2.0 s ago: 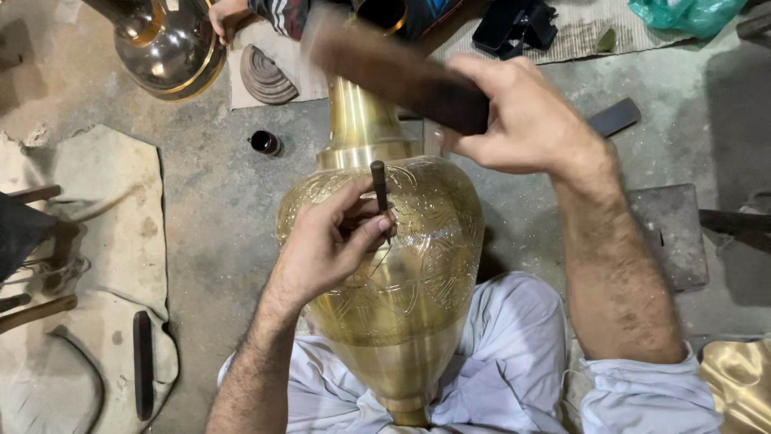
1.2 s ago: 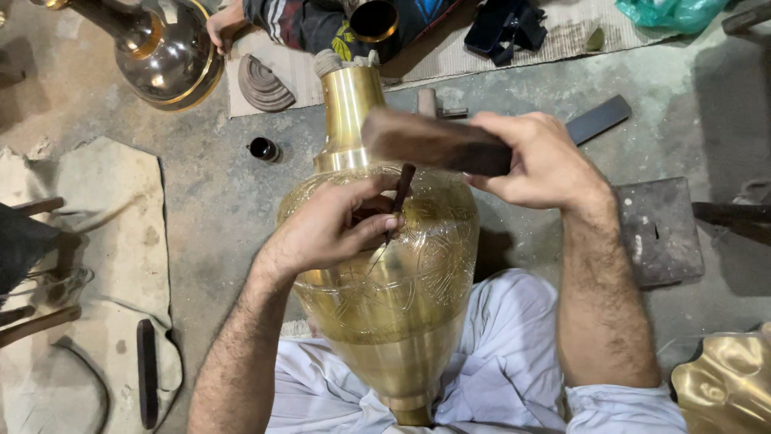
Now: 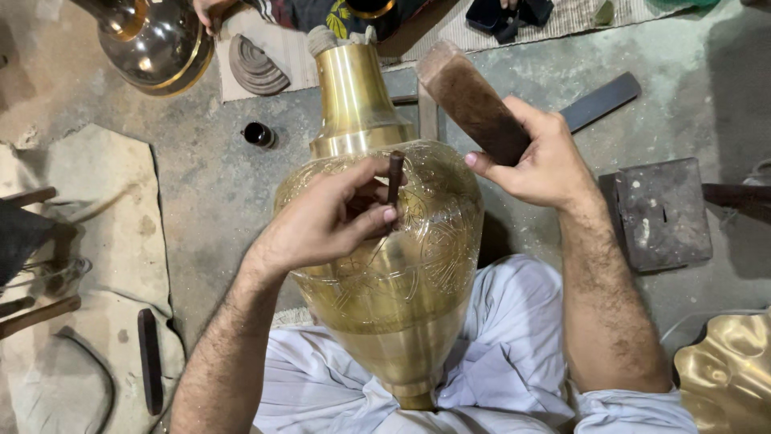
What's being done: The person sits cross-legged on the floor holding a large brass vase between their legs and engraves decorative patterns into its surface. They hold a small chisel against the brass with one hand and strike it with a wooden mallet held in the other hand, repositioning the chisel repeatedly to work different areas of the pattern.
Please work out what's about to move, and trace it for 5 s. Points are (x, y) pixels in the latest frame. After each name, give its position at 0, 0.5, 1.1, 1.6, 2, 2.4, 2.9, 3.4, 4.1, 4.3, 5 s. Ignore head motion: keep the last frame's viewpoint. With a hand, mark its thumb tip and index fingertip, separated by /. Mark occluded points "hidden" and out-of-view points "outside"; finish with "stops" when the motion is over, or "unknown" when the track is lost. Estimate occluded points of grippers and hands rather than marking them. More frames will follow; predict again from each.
small dark metal chisel: (393, 193) (409, 195) (420, 199) (429, 206) (441, 235) (444, 240) (442, 240) (439, 232) (436, 212) (434, 206) (420, 192)
wooden bar mallet: (478, 108) (488, 142) (463, 158) (581, 145) (501, 266) (558, 262) (532, 284) (506, 248) (497, 223) (584, 189) (592, 158)
left hand: (392, 214)/(398, 166) (404, 223)/(418, 187) (405, 226)/(418, 194) (416, 227)/(434, 200) (417, 242)/(439, 240) (417, 246)/(455, 249) (411, 244)/(457, 246) (418, 235)/(449, 235) (418, 226)/(448, 211) (414, 223)/(441, 209) (404, 215)/(426, 188)
right hand: (469, 157)/(482, 123) (484, 170)/(485, 146) (472, 174)/(469, 144) (479, 204)/(500, 171) (484, 307)/(507, 281) (490, 281)/(505, 283) (490, 272)/(502, 294) (495, 267)/(517, 243) (502, 265)/(515, 238) (509, 243)/(527, 230) (527, 222)/(545, 205)

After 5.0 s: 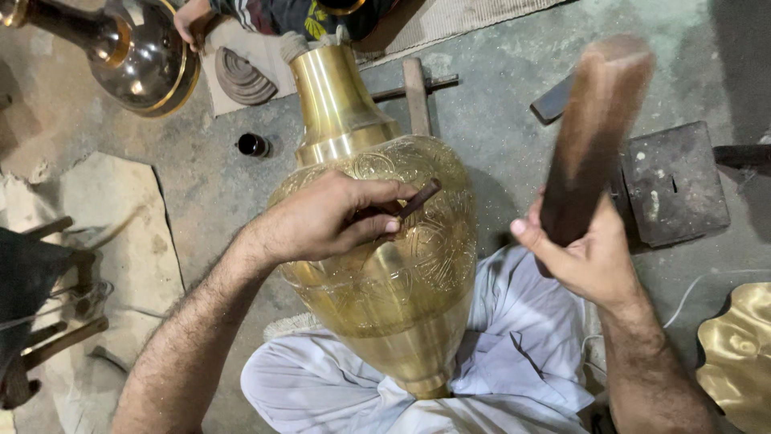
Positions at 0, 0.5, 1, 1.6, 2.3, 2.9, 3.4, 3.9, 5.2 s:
small dark metal chisel: (413, 205) (370, 189) (373, 195) (384, 198) (350, 193) (330, 237) (334, 227) (339, 227) (350, 209)
wooden bar mallet: (587, 157) (490, 177) (456, 102) (499, 97) (472, 110) (263, 119) (245, 155) (247, 119) (299, 124)
left hand: (398, 230)/(419, 200) (373, 214)/(379, 177) (374, 221)/(367, 186) (377, 225)/(385, 185) (358, 219)/(356, 192) (351, 244)/(329, 232) (356, 237)/(340, 228) (359, 236)/(338, 220) (365, 224)/(353, 204)
right hand: (524, 225)/(542, 206) (516, 231)/(524, 192) (479, 166)/(482, 120) (485, 161)/(510, 129) (475, 168)/(490, 134) (368, 109)/(368, 72) (319, 117)/(281, 104) (364, 114)/(326, 75) (378, 113)/(348, 89)

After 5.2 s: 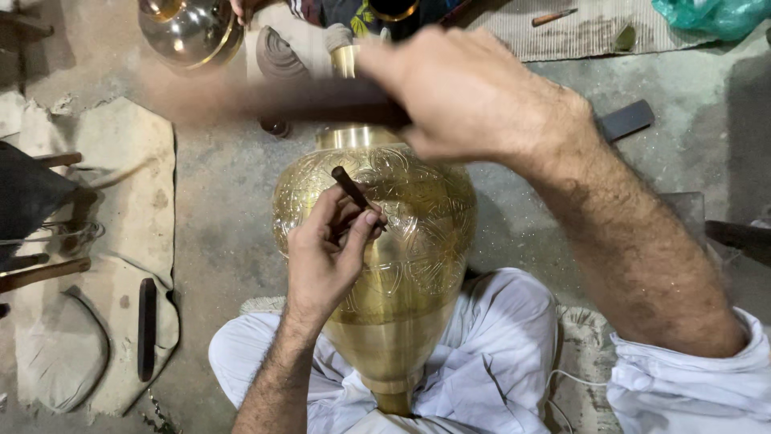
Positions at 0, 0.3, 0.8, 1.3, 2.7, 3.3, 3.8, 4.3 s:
small dark metal chisel: (358, 197) (359, 196) (362, 197) (367, 204) (370, 207) (378, 210) (377, 215) (383, 219)
wooden bar mallet: (331, 102) (380, 130) (372, 129) (399, 136) (361, 99) (435, 68) (382, 96) (384, 147)
left hand: (369, 215)/(362, 193) (370, 213)/(363, 199) (373, 219)/(362, 198) (371, 219)/(360, 200) (378, 229)/(367, 197) (384, 234)/(375, 206) (383, 238)/(376, 210) (384, 244)/(379, 218)
right hand: (408, 110)/(385, 81) (432, 124)/(403, 102) (418, 125)/(402, 106) (449, 129)/(421, 108) (433, 114)/(410, 71) (450, 129)/(442, 63) (444, 151)/(441, 110) (478, 168)/(451, 122)

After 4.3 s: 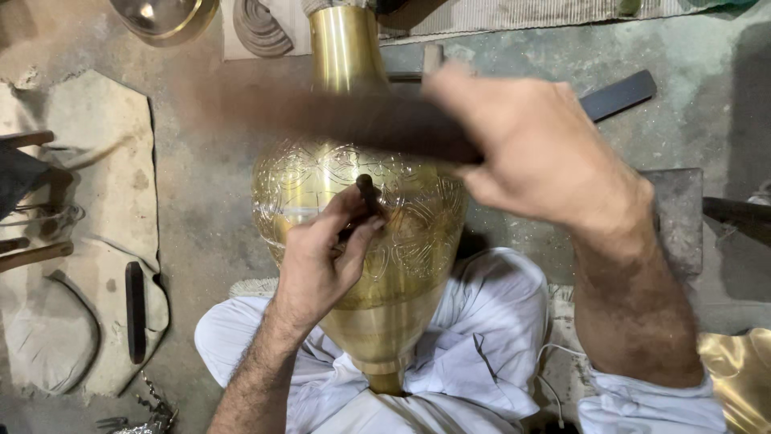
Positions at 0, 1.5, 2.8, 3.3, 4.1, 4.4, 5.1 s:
small dark metal chisel: (370, 199) (389, 209) (421, 237) (438, 245) (423, 242) (438, 249) (255, 179)
wooden bar mallet: (367, 123) (411, 145) (489, 239) (530, 248) (486, 243) (555, 251) (533, 273)
left hand: (371, 224)/(365, 198) (385, 238)/(386, 207) (398, 248)/(433, 229) (410, 248)/(444, 238) (396, 249)/(437, 230) (396, 244)/(442, 237) (274, 203)/(263, 169)
right hand: (466, 144)/(437, 95) (481, 185)/(473, 145) (495, 250)/(506, 235) (482, 259)/(494, 256) (503, 272)/(516, 250) (502, 265)/(516, 262) (488, 283)/(511, 271)

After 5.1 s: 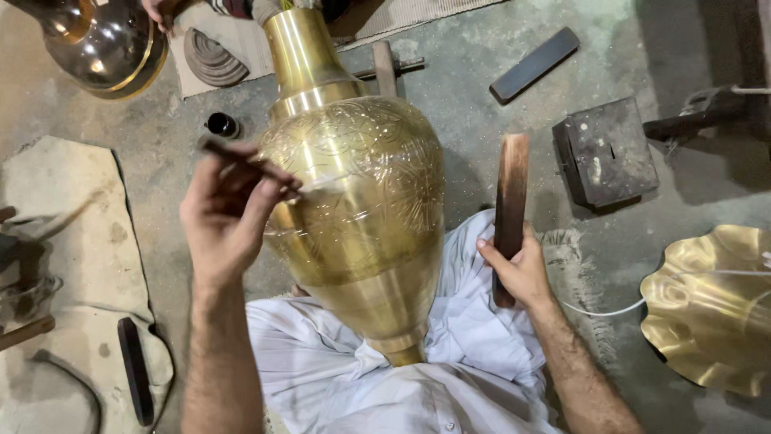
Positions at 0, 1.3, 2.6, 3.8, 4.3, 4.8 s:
small dark metal chisel: (251, 165) (242, 363) (299, 273) (331, 218) stops
wooden bar mallet: (511, 217) (469, 265) (487, 243) (427, 199) (399, 198) (406, 183)
left hand: (271, 184)/(256, 155) (256, 377)/(241, 356) (310, 290)/(295, 259) (325, 236)/(339, 209) stops
right hand: (474, 236)/(491, 222) (436, 258)/(444, 253) (455, 246)/(459, 230) (437, 267)/(459, 202) (425, 271)/(433, 221) (416, 265)/(438, 213)

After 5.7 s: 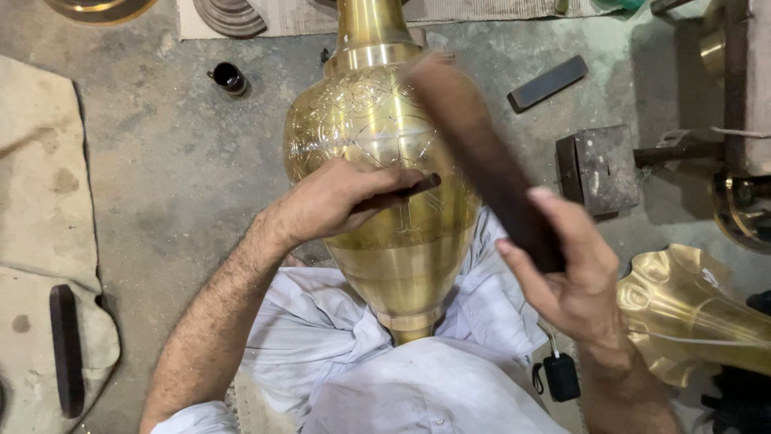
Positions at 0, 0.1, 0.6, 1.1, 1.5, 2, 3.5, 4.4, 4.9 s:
small dark metal chisel: (412, 189) (411, 189) (402, 198) (397, 204) (402, 202) (285, 173) (445, 71) (486, 139) (484, 144)
wooden bar mallet: (492, 166) (537, 161) (449, 185) (439, 193) (504, 167) (600, 144) (509, 148) (505, 197) (535, 215)
left hand: (395, 207)/(421, 179) (398, 206)/(420, 180) (393, 211)/(416, 186) (384, 216)/(413, 190) (387, 218)/(410, 191) (305, 188)/(297, 164) (440, 94)/(460, 62) (464, 140)/(496, 153) (458, 140)/(497, 157)
right hand: (498, 244)/(534, 193) (510, 248)/(571, 199) (481, 263)/(500, 211) (475, 270)/(491, 220) (489, 258)/(542, 203) (532, 246)/(594, 193) (517, 203)/(540, 149) (493, 237)/(523, 195) (505, 252)/(555, 230)

